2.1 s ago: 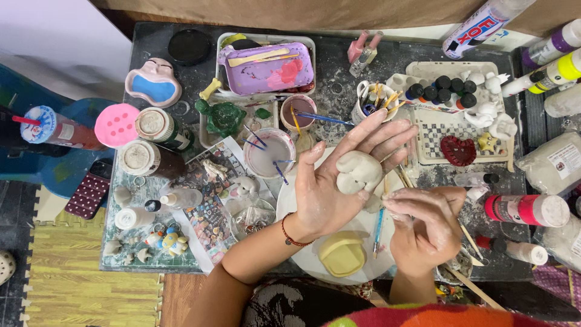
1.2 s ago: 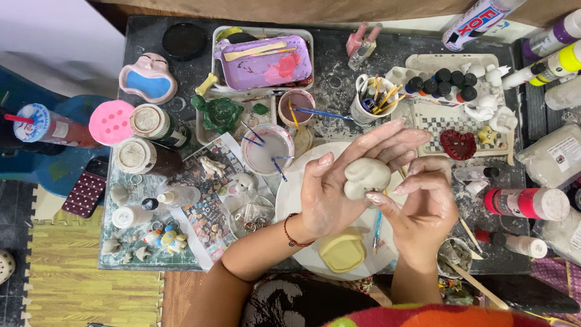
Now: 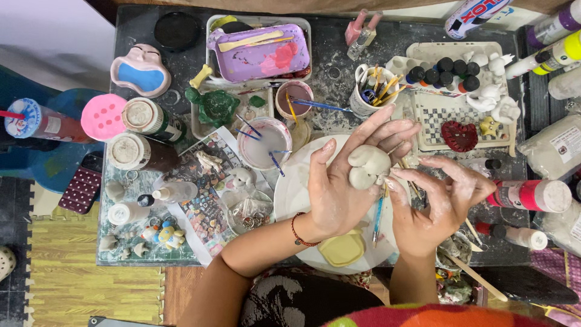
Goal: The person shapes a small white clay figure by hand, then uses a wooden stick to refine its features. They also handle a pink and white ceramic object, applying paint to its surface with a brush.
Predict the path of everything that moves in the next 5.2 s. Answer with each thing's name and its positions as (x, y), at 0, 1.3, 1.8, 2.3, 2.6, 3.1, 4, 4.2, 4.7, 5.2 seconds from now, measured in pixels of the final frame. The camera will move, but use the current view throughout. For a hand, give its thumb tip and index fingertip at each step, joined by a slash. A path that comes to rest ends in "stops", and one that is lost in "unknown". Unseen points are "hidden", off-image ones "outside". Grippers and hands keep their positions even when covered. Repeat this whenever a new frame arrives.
small white clay figure: (369, 167) (380, 177) (343, 144) (361, 157) (369, 171) (375, 174) (370, 175) (370, 176) (365, 176) (364, 174)
wooden sculpting stick: hidden hidden (382, 171) (462, 183) (447, 188) (450, 190) (440, 190) (450, 185) (451, 184) (442, 179)
left hand: (332, 141)/(388, 114) (346, 148)/(412, 132) (322, 117)/(358, 96) (338, 120)/(397, 102) (355, 136)/(416, 121) (356, 141)/(419, 127) (356, 145)/(409, 148) (355, 143)/(397, 159) (355, 143)/(386, 162) (354, 143)/(386, 161)
right hand: (387, 176)/(398, 177) (391, 191)/(431, 179) (391, 175)/(398, 170) (454, 178)/(452, 178) (445, 189)/(454, 183) (452, 187)/(465, 182) (443, 193)/(452, 186) (454, 178)/(462, 175) (450, 182)/(458, 174) (438, 180)/(447, 173)

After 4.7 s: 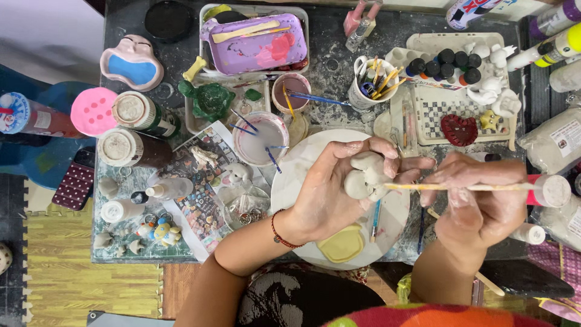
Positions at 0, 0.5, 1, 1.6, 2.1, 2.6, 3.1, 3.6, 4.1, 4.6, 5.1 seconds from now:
small white clay figure: (367, 176) (366, 174) (366, 174) (364, 171) (361, 172) (366, 170) (363, 163) (365, 162) (368, 163) (334, 132) (345, 148)
wooden sculpting stick: (457, 186) (447, 181) (447, 182) (440, 184) (411, 200) (387, 204) (353, 235) (415, 237) (388, 215) (394, 187) (396, 190)
beige clay-stained sponge: (313, 177) (313, 177) (313, 177) (313, 177) (313, 177) (313, 177) (313, 177) (313, 177) (313, 177) (313, 177) (334, 181)
left hand: (357, 142)/(389, 163) (356, 142)/(389, 162) (358, 142)/(387, 163) (359, 143)/(387, 159) (355, 152)/(380, 160) (367, 157)/(389, 158) (350, 145)/(378, 155) (344, 140)/(373, 156) (345, 137)/(374, 150) (303, 107)/(337, 108) (308, 115)/(370, 104)
right hand: (455, 183)/(464, 175) (443, 181)/(452, 174) (447, 183)/(451, 174) (439, 185)/(441, 176) (397, 215)/(411, 192) (387, 206)/(392, 193) (351, 242)/(355, 230) (404, 233)/(412, 236) (374, 223)/(384, 230) (387, 191)/(394, 185) (323, 202)/(338, 156)

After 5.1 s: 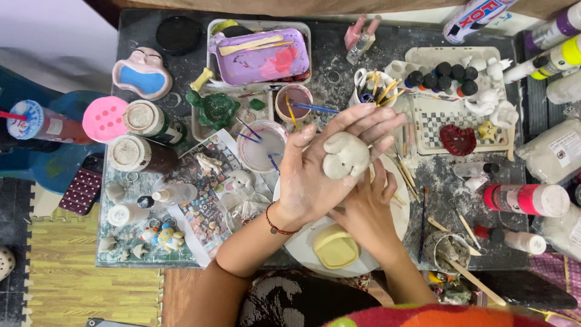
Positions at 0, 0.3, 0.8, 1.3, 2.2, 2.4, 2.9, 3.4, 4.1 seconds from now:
small white clay figure: (345, 155) (346, 154) (327, 139) (338, 148) (332, 154) (335, 157) (330, 157) stops
beige clay-stained sponge: (335, 186) (347, 189) (369, 193) (391, 198) (359, 189) (379, 192) (357, 190) (356, 195) (355, 196)
left hand: (311, 124)/(368, 115) (313, 124)/(372, 113) (291, 109)/(345, 93) (305, 127)/(356, 108) (301, 144)/(335, 147) (305, 147)/(340, 145) (299, 148)/(334, 146) (296, 154)/(331, 147) (292, 149)/(331, 142)
right hand: (324, 210)/(339, 166) (323, 211)/(338, 159) (358, 208)/(372, 163) (418, 201)/(417, 180) (356, 200)/(359, 183) (365, 204)/(377, 192) (348, 201)/(360, 186) (347, 205)/(359, 185) (352, 205)/(356, 186)

